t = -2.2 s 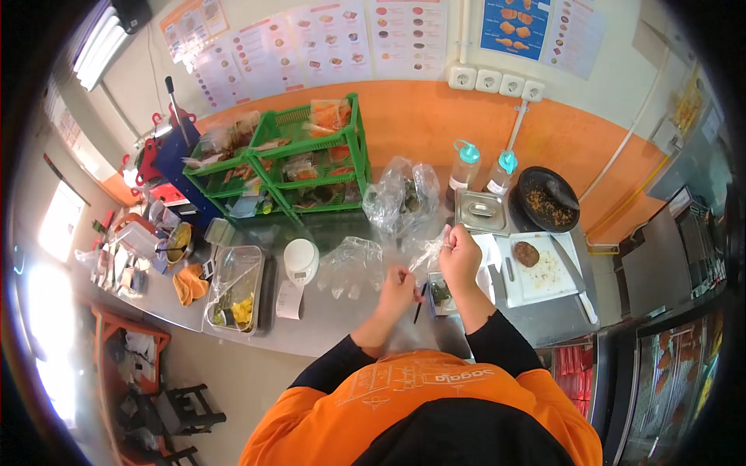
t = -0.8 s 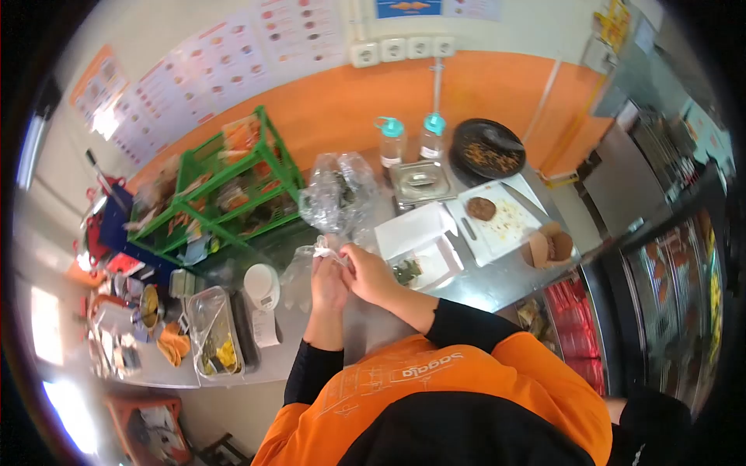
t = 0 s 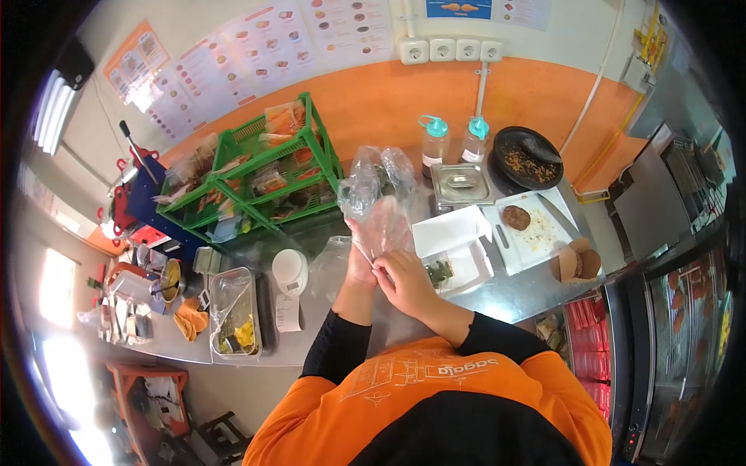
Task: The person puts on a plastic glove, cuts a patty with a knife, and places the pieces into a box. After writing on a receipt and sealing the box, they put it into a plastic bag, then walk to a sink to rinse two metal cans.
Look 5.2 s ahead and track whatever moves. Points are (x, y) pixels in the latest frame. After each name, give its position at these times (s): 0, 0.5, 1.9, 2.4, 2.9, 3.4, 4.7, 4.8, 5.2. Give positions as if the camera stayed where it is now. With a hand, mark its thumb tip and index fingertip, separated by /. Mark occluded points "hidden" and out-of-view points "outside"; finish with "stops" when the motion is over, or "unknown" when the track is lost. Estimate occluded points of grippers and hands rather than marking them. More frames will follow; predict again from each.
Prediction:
brown patty: (515, 217) (515, 217) (515, 217) (515, 217) (515, 217) (525, 214) (558, 206) (558, 206) (544, 215)
clear plastic glove: (380, 231) (374, 238) (504, 203) (537, 205) (547, 212) hidden hidden hidden hidden
left hand: (344, 218)/(382, 203) (333, 212)/(376, 200) (472, 177)/(516, 182) (530, 182)/(531, 176) (544, 182)/(538, 176) (543, 215)/(520, 198) (537, 184)/(523, 181) (525, 182)/(527, 187) (533, 237)/(530, 209)
right hand: (378, 271)/(381, 267) (367, 283)/(370, 279) (495, 256)/(499, 247) (540, 250)/(544, 243) (551, 262)/(553, 255) (596, 224)/(597, 221) (559, 241)/(558, 230) (554, 241)/(552, 231) (596, 221)/(596, 220)

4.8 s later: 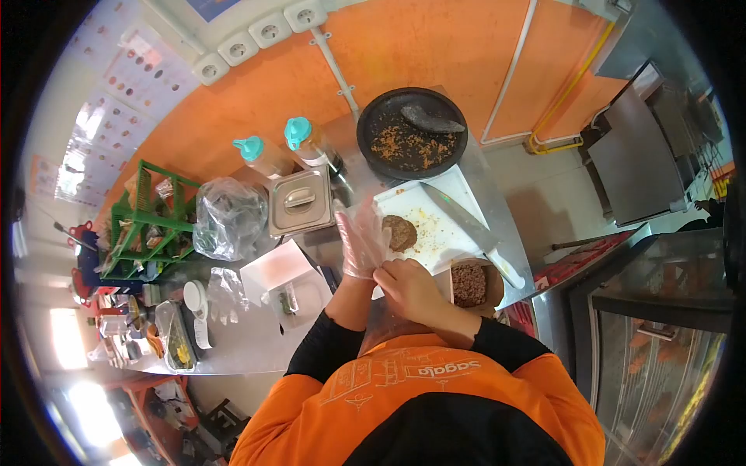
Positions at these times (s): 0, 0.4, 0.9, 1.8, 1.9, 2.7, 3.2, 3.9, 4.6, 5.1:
brown patty: (400, 233) (402, 231) (408, 227) (375, 245) (375, 245) (406, 231) stops
white-handled knife: (471, 227) (471, 227) (471, 227) (471, 227) (471, 227) (442, 230) (425, 240) (422, 236) (412, 245) (414, 246)
brown paper carton of food: (471, 285) (471, 285) (472, 283) (343, 332) (331, 338) (288, 344) stops
left hand: (335, 210)/(370, 198) (402, 252)/(393, 216) (401, 243)/(398, 207) (277, 279)/(263, 242) (287, 280)/(272, 243) (406, 235)/(391, 222) (406, 203)/(413, 198) (400, 193)/(406, 188) (392, 200)/(396, 196) (386, 192)/(387, 187)
right hand: (383, 291)/(377, 279) (490, 240)/(492, 237) (495, 266)/(500, 247) (382, 331)/(378, 301) (368, 334)/(368, 305) (474, 269)/(475, 254) (447, 268)/(447, 257) (444, 265)/(446, 256) (436, 271)/(437, 262) (435, 275)/(436, 263)

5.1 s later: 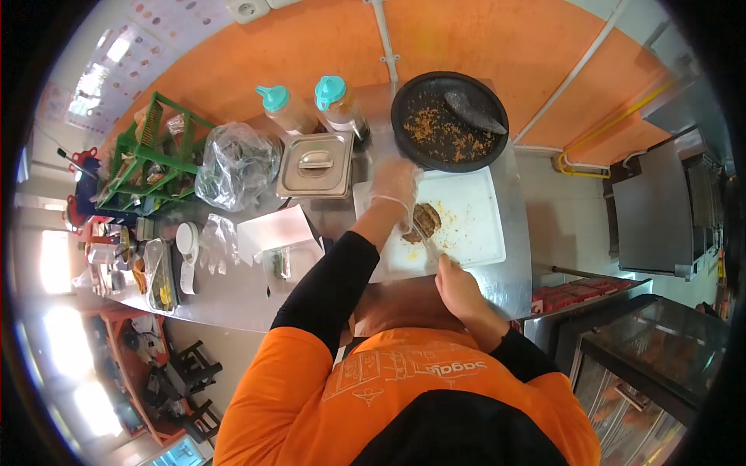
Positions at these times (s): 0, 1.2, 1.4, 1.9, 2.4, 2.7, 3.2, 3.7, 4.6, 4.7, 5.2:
brown patty: (423, 223) (423, 223) (423, 223) (423, 228) (427, 221) (432, 217) (424, 214) (305, 248) (319, 268) (317, 256) (317, 256)
white-handled knife: (424, 239) (409, 232) (449, 237) (462, 254) (432, 258) (424, 262) (425, 265) (345, 286) (343, 266) (368, 260) (451, 238)
left hand: (410, 176)/(411, 171) (372, 174)/(367, 165) (414, 211)/(398, 182) (408, 240)/(437, 217) (427, 243)/(434, 204) (435, 238)/(435, 199) (434, 233)/(423, 194) (325, 251)/(286, 235) (298, 260)/(296, 247) (305, 258)/(305, 247) (299, 293)/(305, 288)
right hand: (438, 276)/(443, 263) (438, 272)/(443, 266) (465, 277)/(470, 273) (470, 289)/(468, 288) (432, 283)/(432, 283) (430, 277)/(428, 280) (432, 280)/(429, 278) (365, 298)/(369, 296) (393, 291)/(400, 287) (414, 290)/(424, 289) (477, 276)/(481, 272)

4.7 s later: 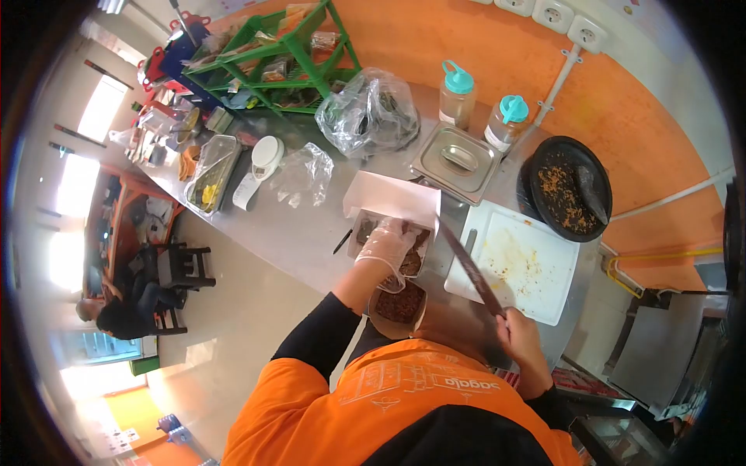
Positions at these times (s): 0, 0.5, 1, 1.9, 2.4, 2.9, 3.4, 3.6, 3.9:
white-handled knife: (474, 274) (534, 287) (534, 287) (538, 290) (528, 266) stops
orange Mang Katsu takeaway box: (393, 226) (393, 226) (393, 226) (389, 226) (365, 234) stops
black pen: (343, 241) (343, 241) (343, 241) (343, 241) (343, 241) (343, 241) (343, 241) (343, 241) (350, 225)
clear plastic glove: hidden hidden hidden hidden hidden (323, 218) (308, 131) (301, 124) (301, 124)
left hand: (406, 240)/(408, 229) (386, 269)/(392, 267) (413, 276)/(396, 262) (404, 233)/(399, 218) (302, 216)/(296, 203) (320, 206)/(307, 181) (238, 256)/(237, 240) (228, 211)/(223, 195) (239, 197)/(239, 178)
right hand: (499, 318)/(506, 320) (537, 329)/(541, 327) (538, 328)/(540, 329) (541, 333)/(544, 327) (529, 313)/(537, 294) (322, 220)/(333, 214) (307, 120)/(314, 111) (291, 174)/(300, 168) (338, 232)/(351, 234)

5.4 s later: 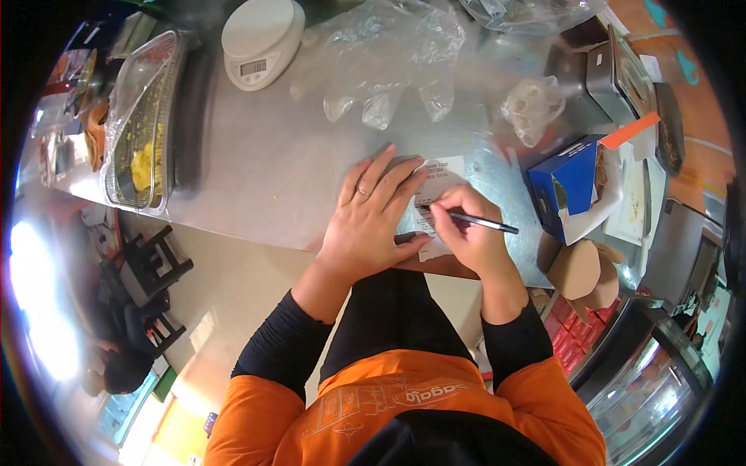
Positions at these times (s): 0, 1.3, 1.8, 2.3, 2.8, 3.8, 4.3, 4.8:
orange Mang Katsu takeaway box: (579, 186) (579, 186) (579, 186) (579, 186) (579, 186) (579, 186) (579, 186) (510, 161)
black pen: (476, 220) (486, 223) (487, 250) (474, 251) (473, 254) (514, 177) (497, 172) hidden
left hand: (419, 238)/(424, 175) (422, 235)/(422, 174) (425, 246)/(422, 174) (427, 243)/(422, 175) (426, 244)/(421, 174) (426, 247)/(424, 172) (469, 216)/(481, 149) (480, 145)/(496, 93)
right hand: (433, 209)/(443, 206) (448, 211)/(458, 209) (452, 237)/(463, 235) (435, 241)/(445, 239) (435, 246)/(446, 243) (471, 187)/(482, 189) (658, 220)/(653, 214) (590, 174)/(569, 178)

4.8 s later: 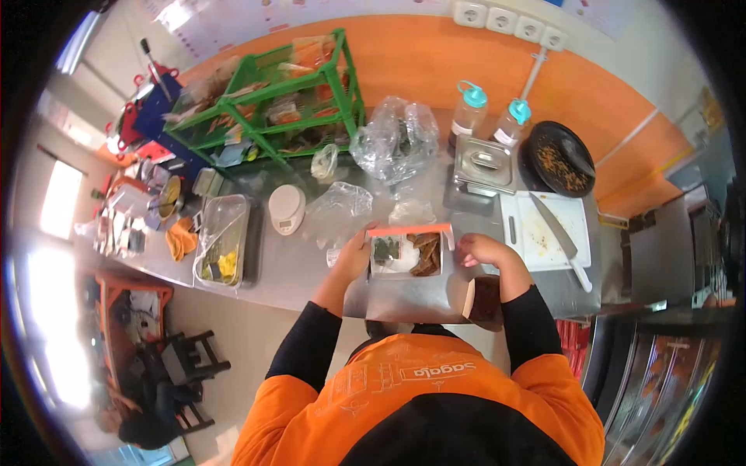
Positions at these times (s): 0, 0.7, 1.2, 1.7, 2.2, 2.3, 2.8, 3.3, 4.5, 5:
orange Mang Katsu takeaway box: (407, 252) (408, 252) (409, 250) (409, 255) (410, 254) (409, 257) (406, 257) (422, 251) (165, 337) (140, 273)
white paper receipt: (333, 256) (333, 256) (333, 256) (333, 256) (333, 256) (333, 256) (333, 256) (333, 256) (247, 223) (140, 251)
left hand: (369, 246)/(374, 223) (362, 233)/(369, 247) (376, 248)/(368, 236) (369, 265)/(372, 249) (371, 251)/(369, 256) (374, 260)/(369, 257) (387, 284)/(397, 254) (401, 273)/(403, 226) (166, 355)/(145, 334) (134, 287)/(124, 269)
right hand: (458, 239)/(454, 248) (433, 237)/(433, 244) (433, 226)/(432, 241) (434, 239)/(439, 242) (430, 239)/(436, 246) (429, 244)/(435, 246) (422, 282)/(400, 253) (436, 269)/(415, 234) (246, 227)/(243, 216) (137, 242)/(137, 240)

